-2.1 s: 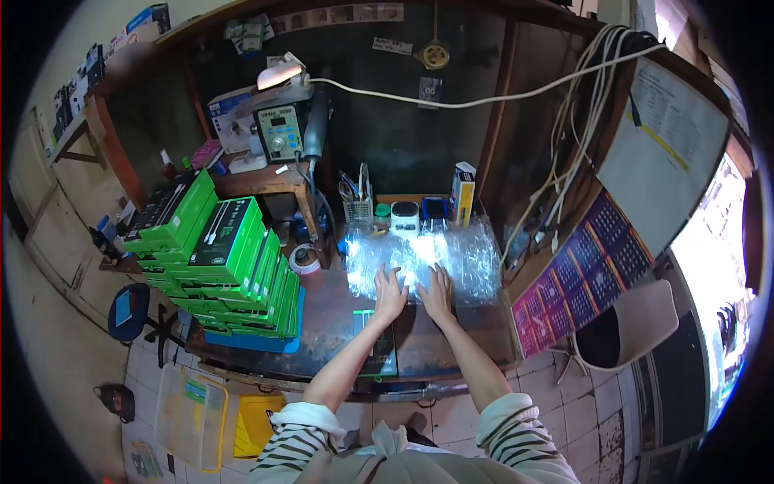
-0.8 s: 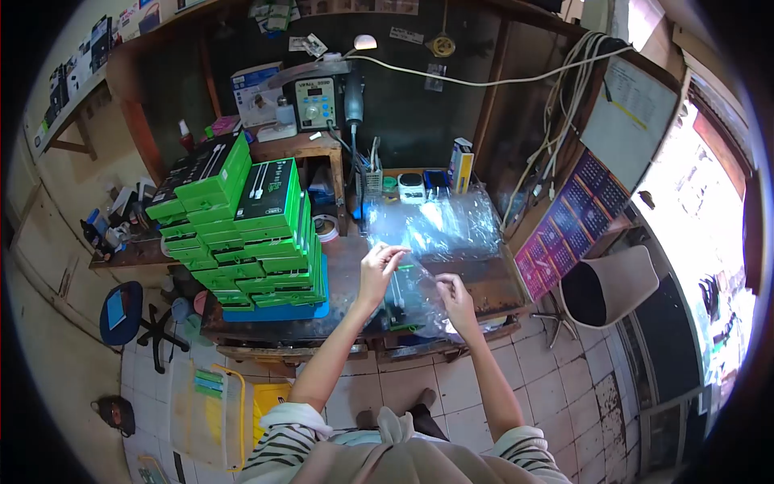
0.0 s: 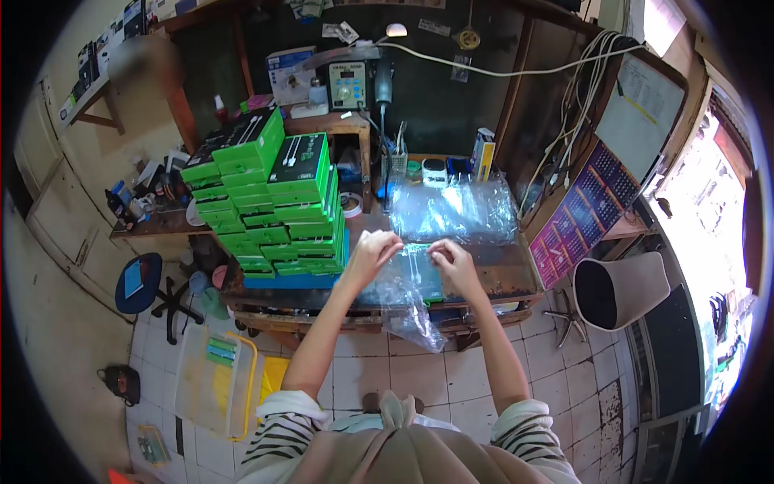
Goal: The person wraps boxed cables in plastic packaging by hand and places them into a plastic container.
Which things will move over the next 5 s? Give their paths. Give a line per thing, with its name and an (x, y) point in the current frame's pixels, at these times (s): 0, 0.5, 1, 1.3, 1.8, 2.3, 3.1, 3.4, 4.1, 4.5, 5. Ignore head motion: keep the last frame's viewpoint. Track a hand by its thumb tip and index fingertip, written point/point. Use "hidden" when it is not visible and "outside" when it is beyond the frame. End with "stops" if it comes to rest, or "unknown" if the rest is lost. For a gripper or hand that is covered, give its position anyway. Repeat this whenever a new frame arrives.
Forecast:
green and black cable box: (421, 273) (417, 270) (418, 266) (442, 253) (444, 212) (443, 238) (430, 268) (426, 259) (461, 220) (446, 228) (458, 231)
clear plastic bag: (406, 299) (391, 304) (391, 294) (398, 296) (390, 297) (382, 297) (367, 312) (370, 314) (389, 299) (390, 299) (401, 298)
left hand: (401, 247)/(396, 246) (385, 254)/(379, 252) (381, 251)/(376, 249) (396, 251)/(391, 248) unknown
right hand: (435, 255)/(431, 251) (404, 291)/(437, 263) (429, 280)/(443, 242) (451, 251)/(465, 228) (470, 203)/(480, 180) (463, 232)/(468, 206) (446, 252)/(456, 241) (447, 250)/(454, 240) (447, 234)/(456, 224) (438, 247)/(449, 235) (446, 249)/(459, 240)

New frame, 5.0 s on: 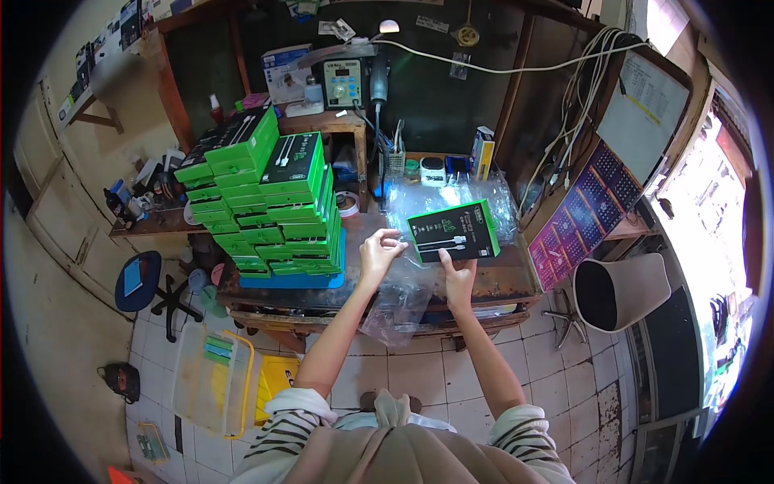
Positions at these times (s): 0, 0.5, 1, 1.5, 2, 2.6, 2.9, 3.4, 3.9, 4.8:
green and black cable box: (453, 232) (441, 251) (442, 249) (438, 246) (442, 241) (437, 244) (432, 228) (416, 245) (415, 246) (415, 263)
clear plastic bag: (395, 300) (393, 301) (389, 300) (395, 303) (393, 303) (380, 308) (387, 304) (410, 309) (407, 294) (411, 294)
left hand: (405, 244)/(398, 233) (396, 237)/(398, 237) (397, 237)/(396, 238) (395, 246)/(386, 239) (404, 258)/(397, 233) (410, 264)/(403, 228) (409, 257)/(399, 222) (406, 267)/(385, 199) (409, 247)/(404, 225) (406, 253)/(397, 243)
right hand: (441, 251)/(455, 242) (432, 267)/(439, 258) (438, 268)/(444, 254) (438, 267)/(444, 259) (442, 263)/(447, 254) (438, 268)/(446, 248) (428, 270)/(452, 232) (432, 268)/(456, 215) (438, 251)/(436, 232) (436, 255)/(439, 247)

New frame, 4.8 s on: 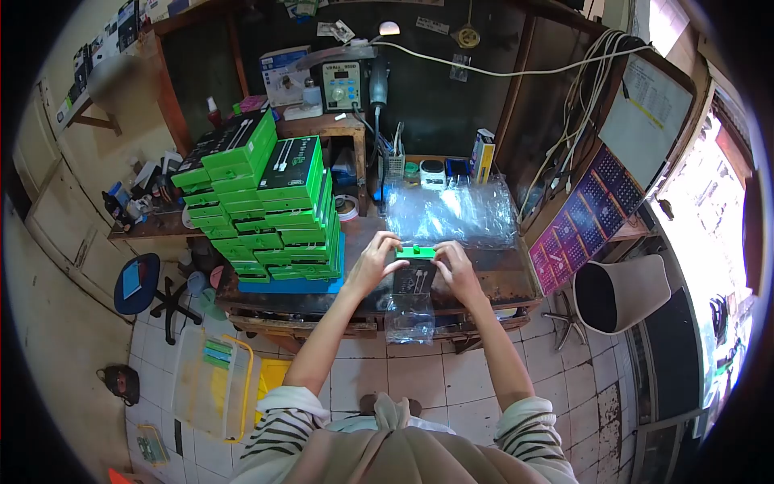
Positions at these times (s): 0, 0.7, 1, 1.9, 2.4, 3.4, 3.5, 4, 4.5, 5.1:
green and black cable box: (415, 269) (420, 262) (428, 259) (425, 273) (422, 278) (422, 275) (423, 278) (414, 283) (256, 370) (190, 396)
clear plastic bag: (411, 300) (414, 285) (430, 270) (425, 259) (423, 265) (422, 274) (423, 277) (414, 282) (255, 369) (190, 396)
left hand: (406, 259)/(397, 248) (405, 221)/(396, 220) (417, 227)/(411, 214) (418, 233)/(421, 236) (411, 234)/(411, 233) (420, 268)/(419, 245) (418, 278)/(412, 255) (404, 293)/(387, 294) (245, 383)/(235, 375) (193, 412)/(185, 405)
right hand: (436, 261)/(439, 253) (447, 234)/(456, 232) (449, 224)/(461, 223) (445, 220)/(450, 215) (442, 243)/(441, 246) (427, 266)/(432, 247) (430, 271)/(436, 255) (426, 283)/(430, 278) (261, 362)/(271, 362) (193, 400)/(192, 384)

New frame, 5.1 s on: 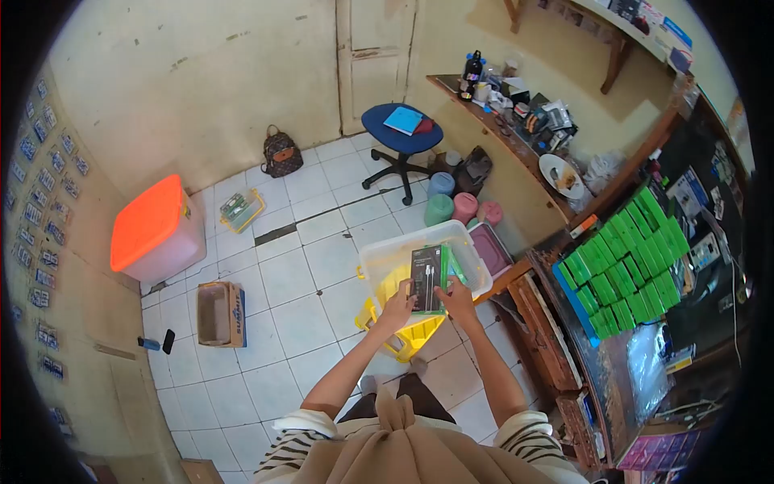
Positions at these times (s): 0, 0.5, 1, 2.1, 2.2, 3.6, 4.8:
green and black cable box: (676, 274) (676, 274) (676, 274) (676, 274) (676, 274) (673, 272) (620, 387)
left hand: (413, 292)/(410, 277) (429, 277)/(425, 267) (430, 279)/(421, 264) (458, 355)/(462, 351) (431, 377)/(433, 373) (664, 290)/(665, 273) (620, 399)/(629, 389)
right hand: (434, 288)/(446, 277) (429, 279)/(438, 269) (434, 278)/(435, 268) (462, 405)/(461, 405) (450, 446)/(447, 443) (681, 288)/(672, 289) (621, 405)/(628, 401)

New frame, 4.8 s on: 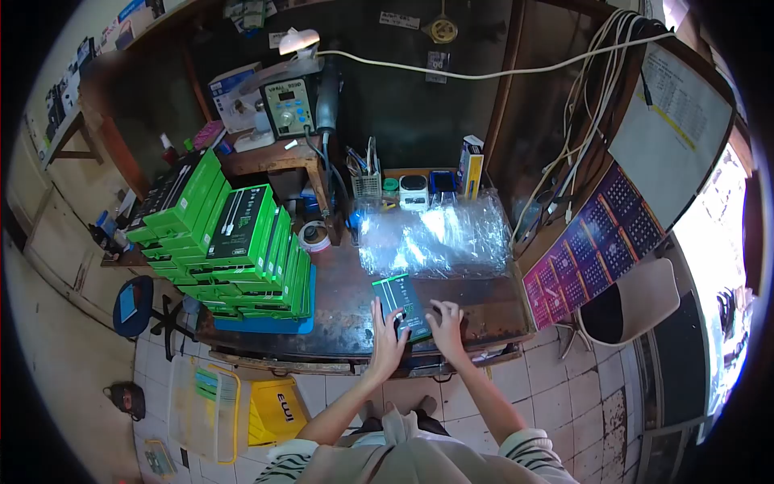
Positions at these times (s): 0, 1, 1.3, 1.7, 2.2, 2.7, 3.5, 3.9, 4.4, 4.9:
green and black cable box: (400, 309) (402, 311) (402, 311) (402, 311) (402, 311) (402, 311) (397, 310) (394, 305) (421, 291) (453, 264)
clear plastic bag: (434, 242) (443, 240) (436, 249) (434, 256) (429, 278) (374, 339) (351, 352) (353, 341) (370, 335) (375, 343)
left hand: (407, 327)/(401, 310) (399, 253)/(403, 240) (387, 258)/(362, 229) (394, 281)/(374, 252) (366, 241)/(356, 225) (355, 277)/(348, 263) (338, 301)/(335, 297) (337, 292)/(335, 286) (362, 283)/(360, 279) (370, 285)/(371, 279)
right hand: (428, 317)/(433, 304) (446, 241)/(455, 239) (439, 250)/(448, 247) (437, 264)/(444, 264) (451, 273)/(450, 270) (373, 286)/(378, 256) (385, 331)/(425, 313) (403, 316)/(417, 290) (418, 285)/(429, 257) (444, 279)/(451, 273)

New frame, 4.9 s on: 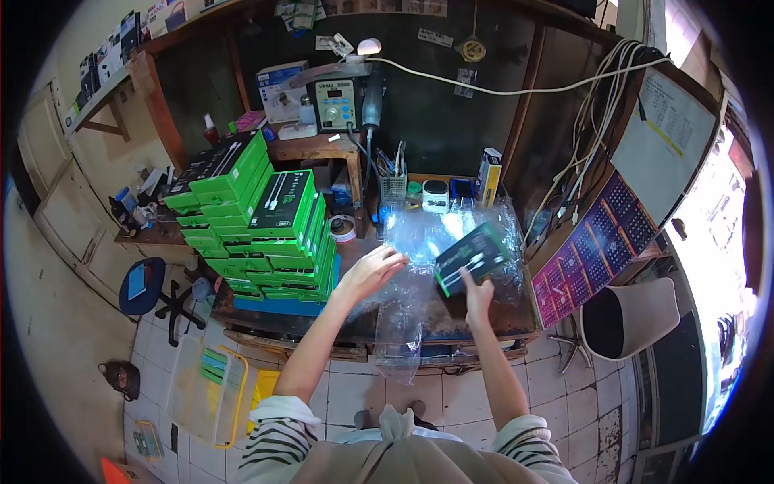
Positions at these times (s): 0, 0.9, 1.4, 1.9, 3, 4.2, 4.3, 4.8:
green and black cable box: (470, 259) (449, 241) (450, 248) (444, 247) (432, 248) (414, 279) (414, 276) (417, 267)
clear plastic bag: (400, 321) (382, 320) (398, 326) (401, 329) (409, 328) (407, 320) (406, 318) (409, 310)
left hand: (400, 266)/(401, 261) (404, 275)/(404, 267) (396, 270)/(398, 261) (400, 279)/(398, 271) (415, 277)/(399, 211) (406, 276)/(407, 260) (407, 270)/(407, 257) (408, 252)/(409, 247)
right hand: (462, 270)/(469, 267) (443, 265)/(454, 248) (448, 273)/(456, 254) (443, 273)/(452, 249) (436, 281)/(472, 223) (430, 279)/(432, 263) (432, 273)/(434, 260) (436, 255)/(435, 251)

